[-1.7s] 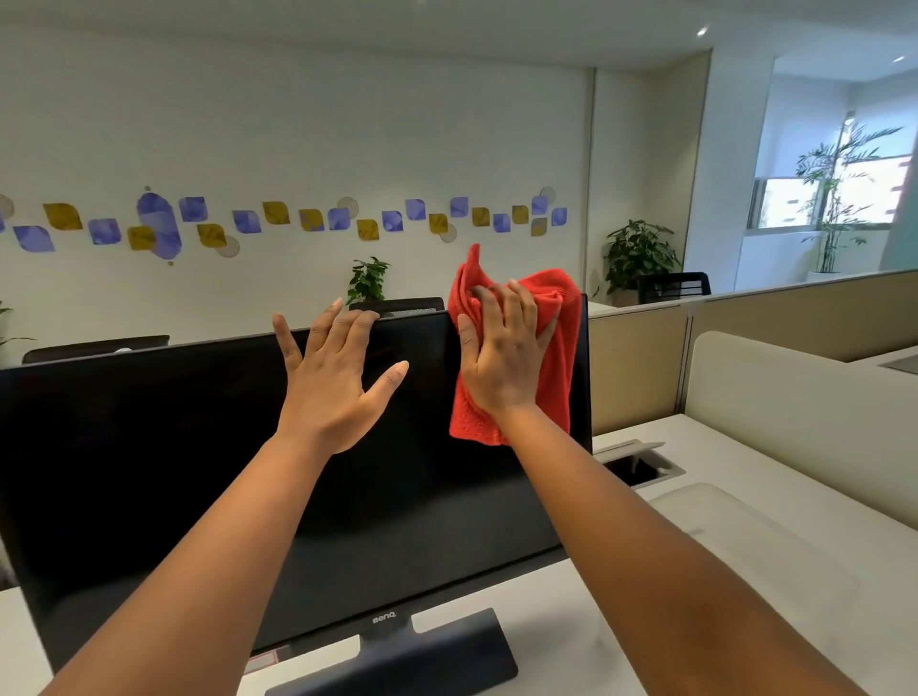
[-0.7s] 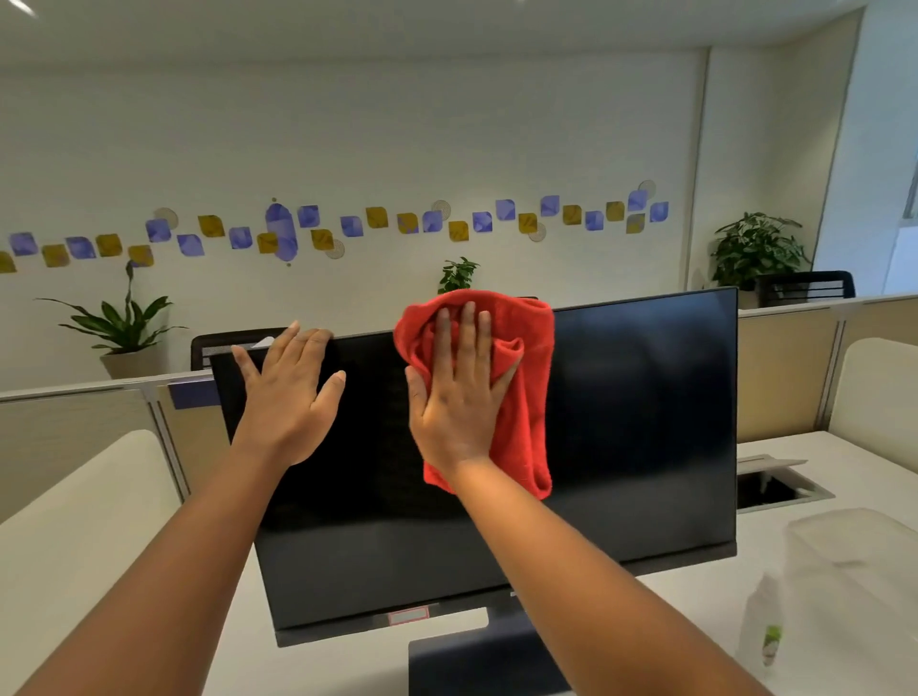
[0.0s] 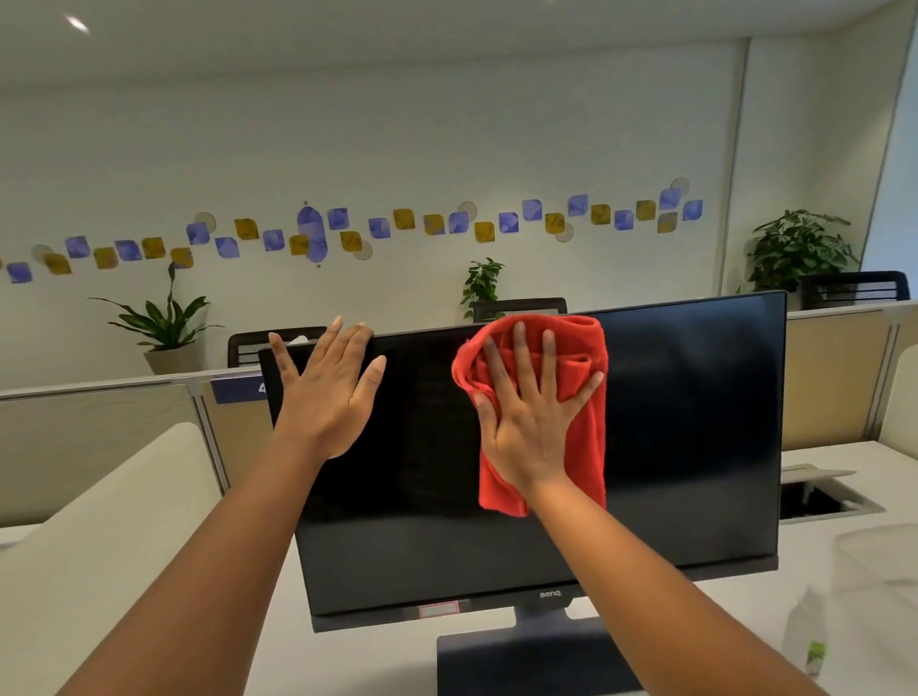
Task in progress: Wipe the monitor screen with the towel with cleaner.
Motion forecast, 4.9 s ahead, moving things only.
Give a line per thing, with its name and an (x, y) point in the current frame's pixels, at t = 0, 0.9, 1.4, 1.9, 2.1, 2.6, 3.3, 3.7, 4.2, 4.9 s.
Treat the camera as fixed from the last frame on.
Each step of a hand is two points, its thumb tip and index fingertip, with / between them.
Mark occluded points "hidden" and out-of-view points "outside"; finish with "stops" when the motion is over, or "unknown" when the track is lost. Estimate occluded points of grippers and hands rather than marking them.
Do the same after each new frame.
red towel: (535, 410) (384, 402) (362, 520) (410, 595) (441, 599) (531, 578) (594, 601) (688, 589) (572, 507) (729, 367)
left hand: (374, 357)/(363, 313) (273, 347)/(294, 346) (295, 354)/(292, 343) (317, 361)/(301, 333) (341, 363)/(313, 326) (408, 368)/(376, 316) (512, 369)/(484, 313) (519, 365)/(485, 311) (521, 360)/(494, 311) (517, 358)/(496, 312)
right hand: (479, 384)/(495, 333) (310, 419)/(310, 360) (315, 568)/(295, 514) (386, 635)/(340, 614) (420, 634)/(371, 616) (507, 625)/(460, 587) (581, 644)/(527, 608) (640, 586)/(609, 540) (523, 522)/(499, 485) (689, 339)/(712, 298)

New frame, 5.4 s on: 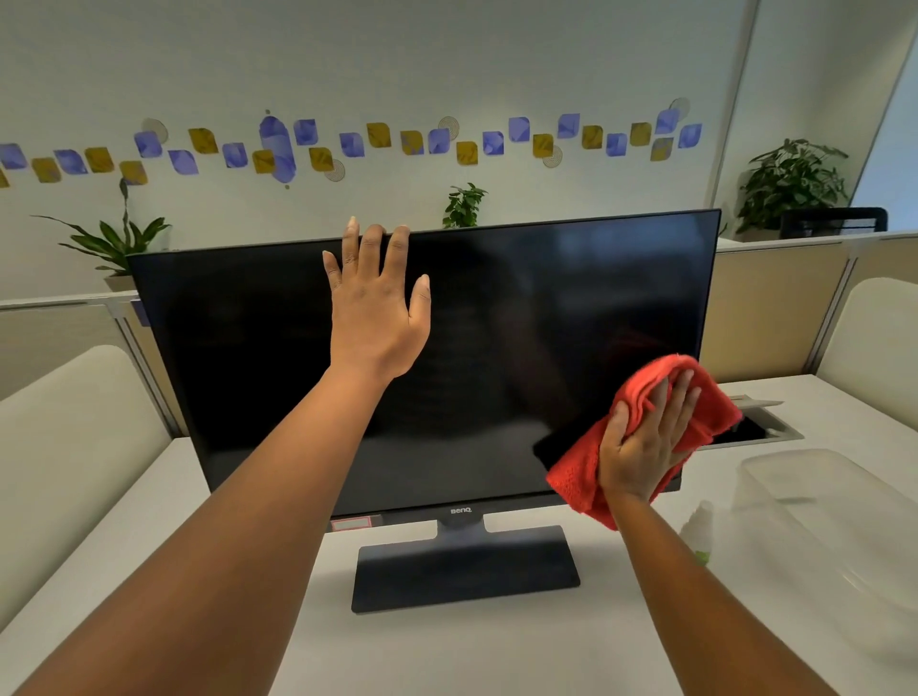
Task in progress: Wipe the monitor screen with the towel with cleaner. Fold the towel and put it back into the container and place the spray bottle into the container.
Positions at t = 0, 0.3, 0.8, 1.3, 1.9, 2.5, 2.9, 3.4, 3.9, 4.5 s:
red towel: (643, 438) (629, 414) (494, 395) (590, 460) (538, 504) (455, 594) (521, 664) (505, 688) (533, 693) (538, 674)
left hand: (418, 271)/(399, 223) (415, 272)/(398, 222) (414, 271)/(398, 223) (413, 276)/(400, 223) (414, 279)/(401, 222) (414, 315)/(403, 235) (491, 628)/(475, 544) (468, 631)/(457, 613) (463, 656)/(409, 546) (536, 551)/(529, 563)
right hand: (626, 398)/(668, 375) (611, 358)/(656, 337) (426, 389)/(438, 334) (558, 430)/(587, 394) (542, 468)/(583, 455) (448, 509)/(426, 502) (472, 547)/(448, 537) (571, 633)/(566, 659) (507, 624)/(501, 558) (591, 667)/(580, 610)

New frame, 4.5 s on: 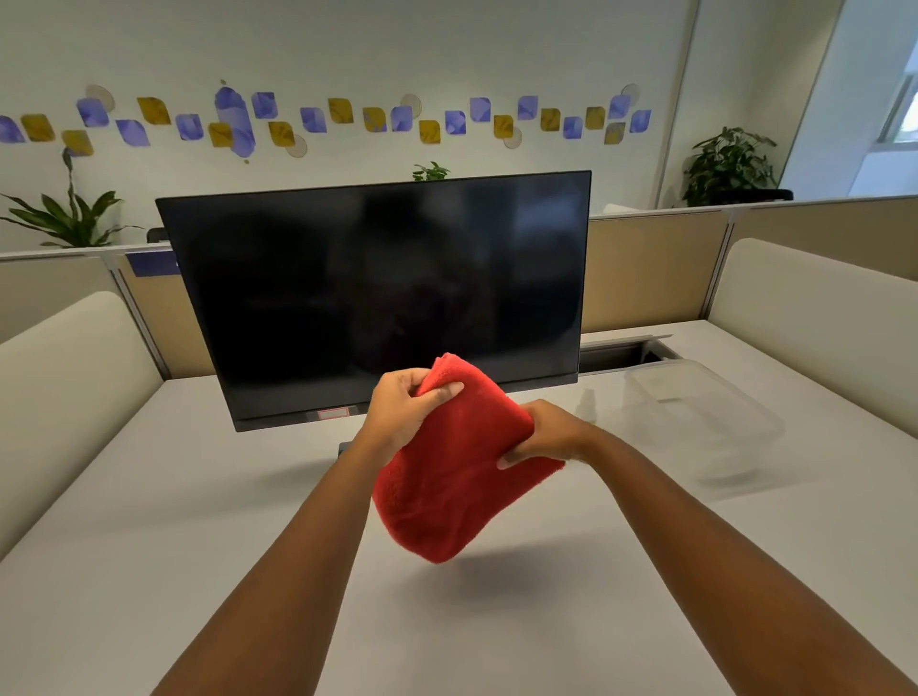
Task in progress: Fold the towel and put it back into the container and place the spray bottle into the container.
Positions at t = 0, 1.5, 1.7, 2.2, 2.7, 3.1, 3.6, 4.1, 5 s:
red towel: (459, 459) (471, 474) (473, 466) (478, 488) (527, 472) (651, 377) (734, 360) (723, 372) (706, 389)
left hand: (456, 380)/(451, 387) (423, 480)/(406, 477) (420, 469)/(404, 442) (460, 501)/(439, 465) (476, 480)/(454, 443) (529, 467)/(507, 430) (555, 453)/(530, 423) stops
right hand: (494, 460)/(492, 436) (510, 478)/(521, 456) (491, 468)/(495, 435) (479, 532)/(486, 500) (524, 484)/(537, 473) (661, 390)/(661, 385) (715, 373)/(726, 371) (704, 398)/(707, 393) (701, 455)/(676, 412)

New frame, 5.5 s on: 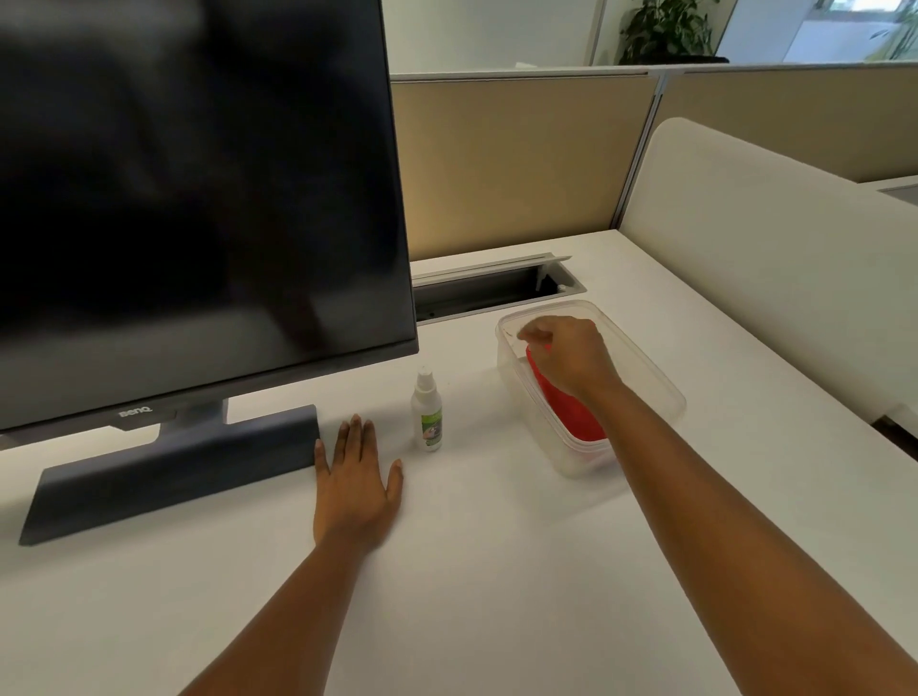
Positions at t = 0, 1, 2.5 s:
small white spray bottle: (426, 412) (472, 331) (519, 330)
right hand: (533, 337)/(524, 322) (458, 341)/(470, 310) (511, 343)/(524, 315)

